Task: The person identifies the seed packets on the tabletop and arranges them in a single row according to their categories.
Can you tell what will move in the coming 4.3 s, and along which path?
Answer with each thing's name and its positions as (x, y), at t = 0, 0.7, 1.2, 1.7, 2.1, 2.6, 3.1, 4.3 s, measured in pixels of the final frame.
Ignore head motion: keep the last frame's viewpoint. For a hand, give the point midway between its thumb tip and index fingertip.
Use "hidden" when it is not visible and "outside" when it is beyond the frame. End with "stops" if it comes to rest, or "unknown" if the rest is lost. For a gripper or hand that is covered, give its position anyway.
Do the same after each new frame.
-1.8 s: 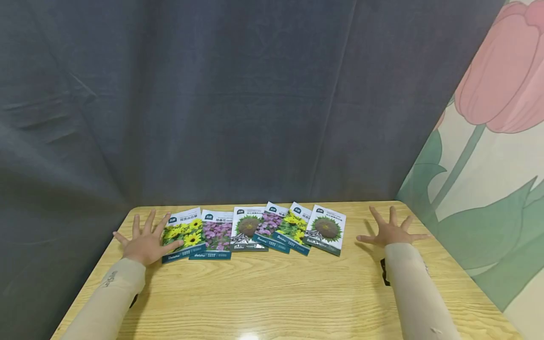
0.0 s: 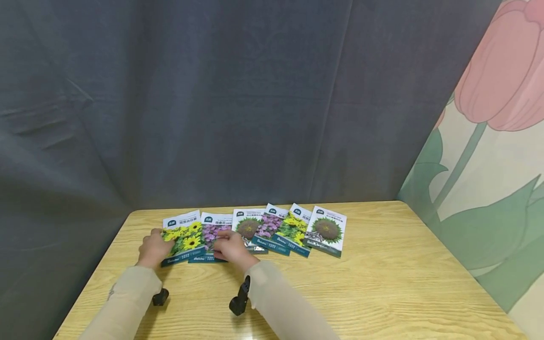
yellow flower seed packet: (183, 237) (182, 243) (175, 249) (167, 259) (163, 266) (162, 281) (157, 296) (155, 304)
left hand: (171, 237) (164, 241) (160, 247) (149, 257) (145, 261) (143, 277) (138, 293) (136, 304)
right hand: (221, 239) (210, 248) (202, 258) (197, 269) (193, 278) (189, 296) (183, 307) (183, 310)

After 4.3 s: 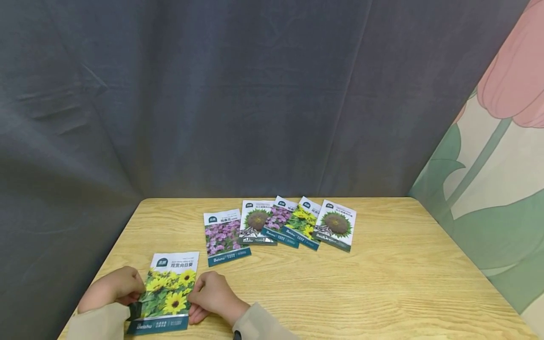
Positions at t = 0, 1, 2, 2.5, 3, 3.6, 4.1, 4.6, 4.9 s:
yellow flower seed packet: (303, 223) (303, 223) (303, 223) (304, 221) (303, 222) (298, 223) (291, 224) (284, 234) (271, 244)
left hand: (148, 291) (176, 248) (280, 222) (292, 224) (290, 222) (288, 223) (278, 230) (266, 242) (255, 251)
right hand: (194, 298) (222, 270) (316, 231) (318, 236) (320, 238) (319, 241) (314, 239) (307, 235) (297, 241)

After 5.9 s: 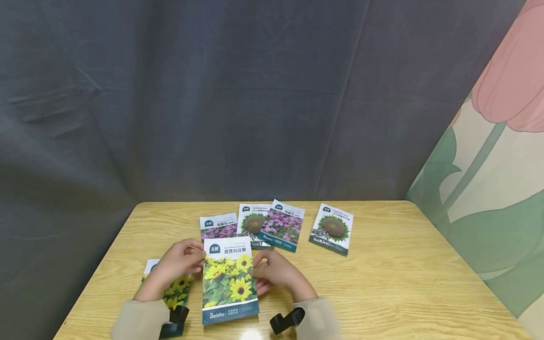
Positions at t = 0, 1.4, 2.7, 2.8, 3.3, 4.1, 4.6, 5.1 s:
yellow flower seed packet: (229, 280) (210, 297) stops
left hand: (212, 252) (194, 270) (195, 250) (198, 244) (201, 226) (207, 228) (206, 227) (212, 227)
right hand: (256, 270) (241, 287) (240, 282) (243, 276) (257, 257) (249, 253) (248, 249) (249, 248)

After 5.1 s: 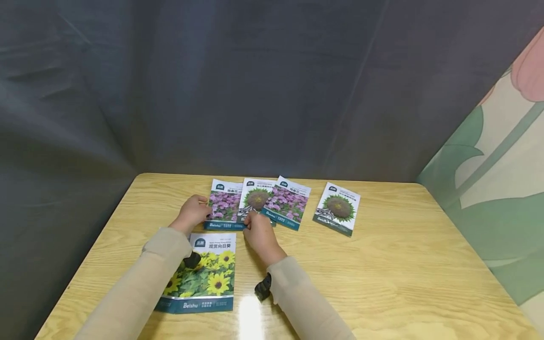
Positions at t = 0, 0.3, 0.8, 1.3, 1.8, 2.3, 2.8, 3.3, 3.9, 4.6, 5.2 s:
purple flower seed packet: (225, 206) (225, 205) (220, 193) (217, 188) (231, 201) (249, 222) (260, 242) (260, 258) (256, 268) stops
left hand: (215, 204) (214, 205) (208, 197) (205, 195) (216, 209) (232, 225) (243, 243) (244, 257) (240, 264) (239, 268) (237, 269)
right hand: (252, 227) (252, 227) (253, 227) (264, 224) (274, 215) (288, 208) (294, 206) (287, 221) (281, 232) (278, 235) (278, 236)

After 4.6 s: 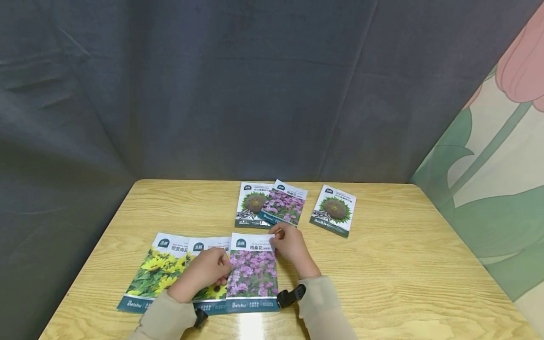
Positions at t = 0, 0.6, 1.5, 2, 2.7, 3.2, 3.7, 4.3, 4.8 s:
purple flower seed packet: (283, 205) (283, 205) (283, 205) (283, 205) (283, 206) (284, 206) (282, 210) (283, 213) (286, 219)
left hand: (237, 270) (236, 271) (237, 263) (248, 235) (263, 213) (269, 212) (269, 214) (269, 218) (271, 231)
right hand: (276, 237) (275, 238) (278, 234) (293, 223) (301, 216) (301, 216) (303, 220) (307, 220) (312, 216)

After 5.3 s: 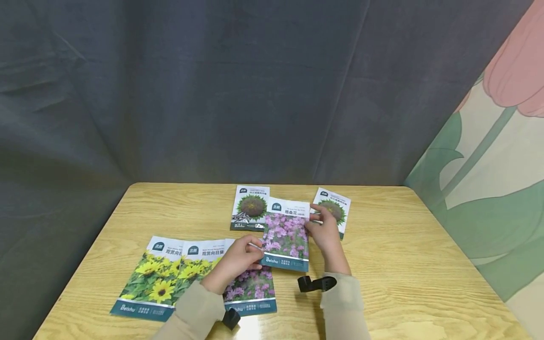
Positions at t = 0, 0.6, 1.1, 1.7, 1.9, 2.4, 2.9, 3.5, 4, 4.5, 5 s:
purple flower seed packet: (286, 235) (289, 249) (290, 263) (292, 271) stops
left hand: (270, 249) (274, 268) (275, 281) (277, 289) (277, 290) (276, 292) (275, 293) (276, 293) (273, 269) (251, 230) (237, 221)
right hand: (314, 213) (314, 219) (313, 229) (313, 237) (313, 238) (312, 240) (313, 241) (313, 241) (312, 234) (301, 222) (287, 221)

